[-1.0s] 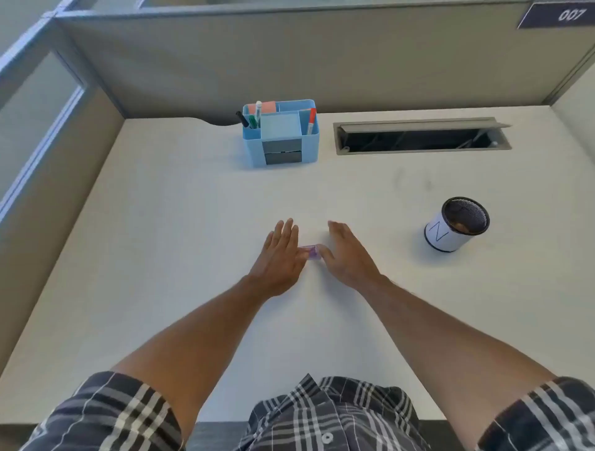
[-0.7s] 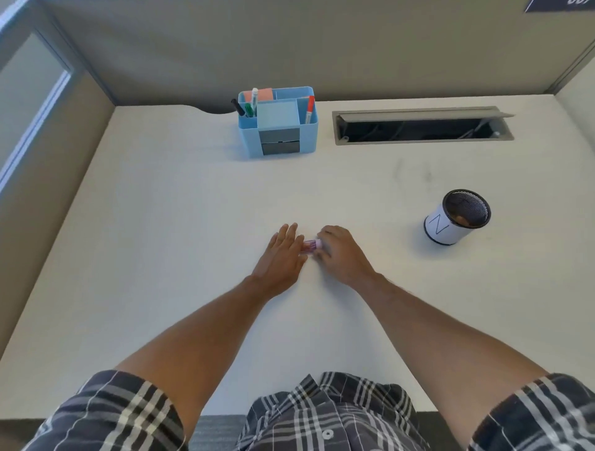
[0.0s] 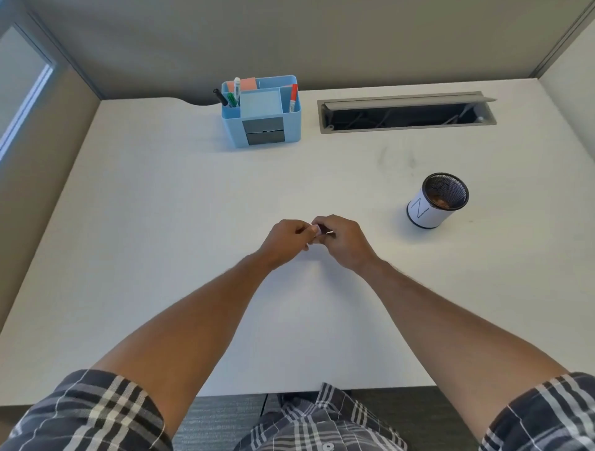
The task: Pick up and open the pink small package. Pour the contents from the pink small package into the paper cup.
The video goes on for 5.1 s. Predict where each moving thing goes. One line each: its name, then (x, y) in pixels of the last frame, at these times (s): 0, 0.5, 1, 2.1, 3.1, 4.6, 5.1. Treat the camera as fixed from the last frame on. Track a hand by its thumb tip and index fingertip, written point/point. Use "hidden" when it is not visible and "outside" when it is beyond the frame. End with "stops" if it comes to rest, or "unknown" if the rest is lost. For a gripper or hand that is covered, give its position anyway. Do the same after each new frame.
small translucent pink tube: (313, 230) (325, 227) (337, 222) (406, 176) (451, 177) (436, 172) (442, 169)
small pink tube cap: hidden hidden (347, 219) (451, 166) (485, 173) (460, 171) (461, 167)
left hand: (315, 226)/(316, 241) (327, 225)/(320, 242) (336, 230)/(337, 223) (404, 177)/(400, 174) (452, 165)/(437, 171) (419, 173)/(421, 165) (422, 169)/(430, 170)
right hand: (316, 237)/(314, 238) (330, 237)/(321, 232) (345, 230)/(341, 224) (447, 173)/(446, 163) (479, 179)/(479, 170) (460, 173)/(454, 167) (459, 173)/(456, 161)

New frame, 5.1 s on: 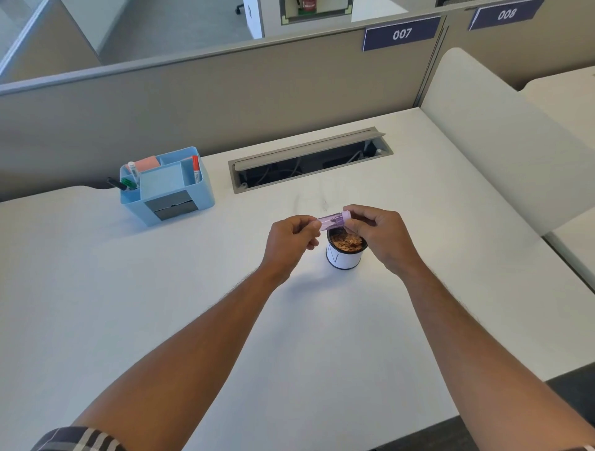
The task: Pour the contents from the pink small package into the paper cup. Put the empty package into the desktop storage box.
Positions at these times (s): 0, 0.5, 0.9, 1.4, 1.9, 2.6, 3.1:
small translucent pink tube: (331, 221) (329, 222) (328, 220) (272, 227) (174, 198) (156, 188) (153, 181)
small pink tube cap: (347, 217) (343, 217) (341, 215) (285, 223) (188, 192) (167, 182) (164, 176)
left hand: (314, 224)/(321, 223) (310, 222)/(316, 237) (308, 222)/(317, 229) (254, 229)/(262, 230) (156, 202)/(161, 203) (145, 206)/(140, 189) (140, 207)/(135, 189)
right hand: (349, 221)/(344, 209) (346, 222)/(340, 208) (344, 222)/(339, 206) (287, 231)/(282, 219) (188, 191)/(190, 191) (169, 181)/(174, 185) (181, 183)/(181, 182)

